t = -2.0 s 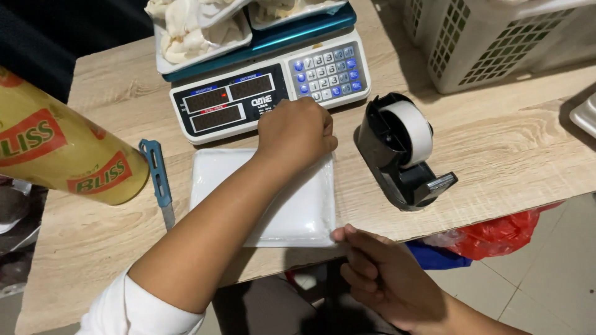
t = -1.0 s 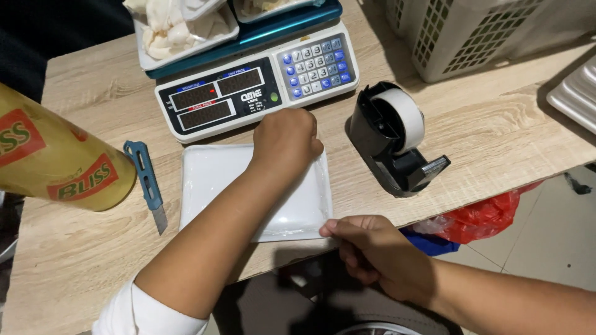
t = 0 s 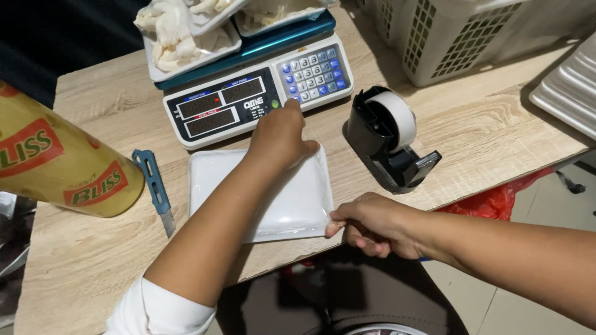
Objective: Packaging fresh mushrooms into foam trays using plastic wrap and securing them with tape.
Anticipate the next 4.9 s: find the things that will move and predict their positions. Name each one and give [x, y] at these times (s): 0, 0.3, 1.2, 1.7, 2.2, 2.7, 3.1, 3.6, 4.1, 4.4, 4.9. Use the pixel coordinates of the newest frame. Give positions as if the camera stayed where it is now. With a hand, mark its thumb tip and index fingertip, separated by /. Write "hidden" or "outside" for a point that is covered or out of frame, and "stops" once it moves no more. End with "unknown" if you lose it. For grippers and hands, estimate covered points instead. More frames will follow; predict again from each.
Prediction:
wrapped foam tray of mushrooms: [262, 194] [260, 193] [258, 197] [259, 199] [254, 200] [249, 193] stops
strip of clear tape: hidden hidden hidden hidden hidden hidden [435, 161] [484, 225] [432, 221] [428, 220] [260, 244]
left hand: [312, 146]/[299, 129] [304, 136]/[311, 138] [309, 245]/[323, 193] [313, 246]/[329, 215] [318, 241]/[333, 235] [383, 208]/[371, 178] [406, 188]/[392, 175] [398, 186]/[382, 170] [417, 182]/[418, 187] [411, 185]/[415, 189] [215, 204]/[214, 202]
right hand: [331, 216]/[331, 236] [333, 221]/[327, 238] [323, 219]/[333, 241] [331, 228]/[362, 247] [304, 175]/[302, 141] [439, 142]/[425, 147] [450, 157]/[448, 163] [527, 288]/[517, 277] [446, 256]/[439, 261] [442, 255]/[436, 260] [321, 296]/[303, 290]

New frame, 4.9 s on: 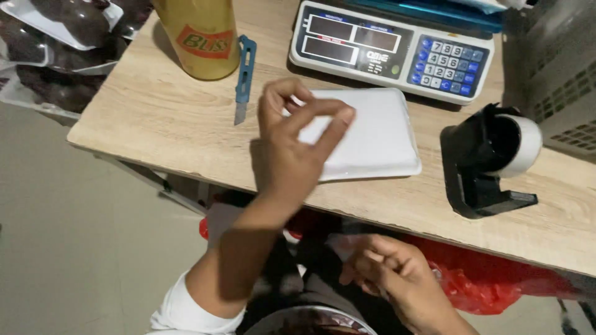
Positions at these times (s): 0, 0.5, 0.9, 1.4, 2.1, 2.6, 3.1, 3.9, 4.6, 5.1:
wrapped foam tray of mushrooms: [359, 133] [359, 133] [359, 133] [359, 133] [350, 132] [359, 129] [358, 131] [349, 139] [371, 171] [105, 143]
strip of clear tape: [346, 181] [296, 133] [290, 136] [287, 135] [289, 140] hidden hidden hidden hidden hidden
left hand: [349, 119]/[346, 117] [285, 81]/[286, 83] [283, 84]/[284, 89] [285, 86]/[283, 94] [301, 102]/[299, 91] [317, 152]/[304, 89] [319, 156]/[306, 91] [310, 179]/[323, 144] [292, 120]/[295, 107] [19, 92]/[55, 114]
right hand: [360, 259]/[342, 245] [316, 205]/[291, 186] [315, 201]/[289, 184] [316, 196]/[287, 184] [328, 197]/[295, 190] [337, 194]/[296, 190] [351, 223]/[308, 219] [410, 164]/[416, 139] [478, 165]/[468, 151] [425, 193]/[426, 162]

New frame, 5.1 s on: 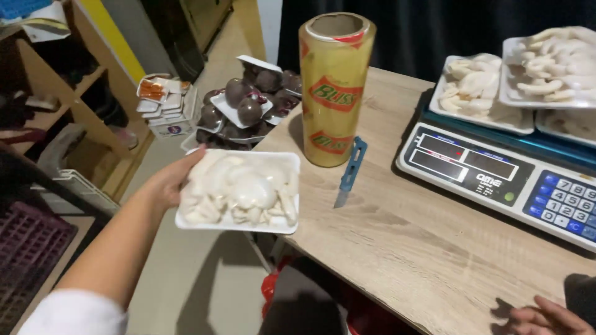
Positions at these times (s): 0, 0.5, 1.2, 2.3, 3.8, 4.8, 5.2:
wrapped foam tray of mushrooms: [240, 191] [266, 181] stops
wrapped foam tray of mushrooms: outside outside outside outside [443, 273] stops
left hand: [207, 147]/[218, 163] [275, 137]/[259, 124] [389, 259]/[390, 242] [394, 256]/[393, 237] outside outside outside
right hand: outside/[541, 296] [579, 322]/outside outside outside outside outside outside

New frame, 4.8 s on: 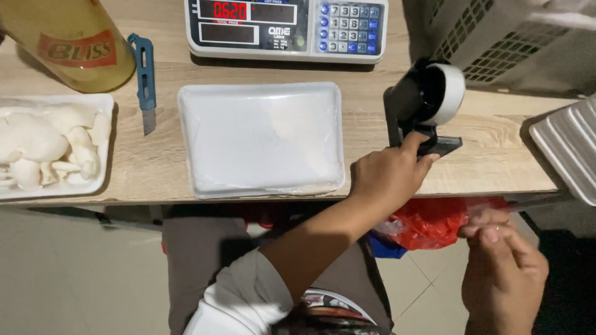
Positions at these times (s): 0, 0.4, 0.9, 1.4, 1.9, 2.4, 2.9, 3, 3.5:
wrapped foam tray of mushrooms: [263, 140] [263, 140] [263, 140] [263, 140] [263, 140] [263, 140] [281, 138] stops
strip of clear tape: [468, 191] [459, 214] [423, 189] [385, 162] [344, 134] [349, 139] stops
left hand: [434, 157]/[420, 137] [427, 155]/[416, 138] [450, 157]/[448, 158] [434, 162]/[453, 157] [351, 69]/[346, 71] [353, 81]/[346, 85] [345, 88]/[340, 87] [345, 88]/[339, 86] [345, 85]/[322, 42]
right hand: [482, 230]/[471, 231] [459, 271]/[447, 268] unknown

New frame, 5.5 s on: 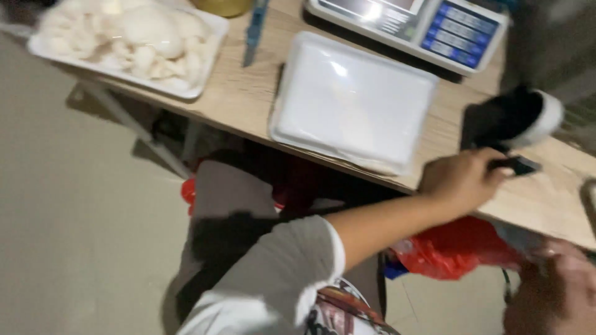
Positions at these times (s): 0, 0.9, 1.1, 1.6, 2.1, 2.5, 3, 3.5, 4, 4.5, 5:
wrapped foam tray of mushrooms: [354, 102] [354, 102] [354, 102] [354, 102] [354, 102] [354, 102] [354, 102] [354, 102] [366, 114] [363, 108] [399, 110]
left hand: [509, 171]/[503, 157] [526, 176]/[514, 187] [501, 183]/[499, 192] [399, 83]/[399, 71] [300, 39]/[301, 40] [310, 39]/[308, 37] [312, 43]/[309, 36] [311, 38]/[310, 30] [301, 136]/[313, 88] [302, 145]/[318, 78] [333, 115]/[336, 75]
right hand: [527, 259]/[536, 269] [467, 268]/[453, 270] [454, 267]/[447, 283] [367, 226]/[359, 217] [288, 185]/[279, 164] [286, 181]/[278, 156] [287, 178]/[277, 148] [295, 184]/[282, 158] [439, 136]/[448, 114] [426, 111]/[423, 94] [504, 109]/[439, 89]

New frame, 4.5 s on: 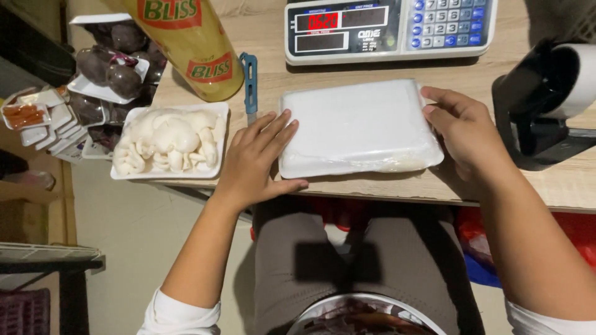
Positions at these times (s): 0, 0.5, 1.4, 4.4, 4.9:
wrapped foam tray of mushrooms: [359, 128] [377, 130] [342, 145] [144, 138] [144, 138]
wrapped foam tray of mushrooms: hidden outside outside [343, 138] [343, 130]
left hand: [308, 183]/[297, 124] [285, 173]/[290, 130] [244, 122]/[260, 106] [271, 90]/[306, 112] [298, 118]/[311, 90]
right hand: [427, 109]/[419, 92] [496, 90]/[427, 86] [421, 125]/[403, 115] [453, 164]/[438, 136] [428, 174]/[443, 130]

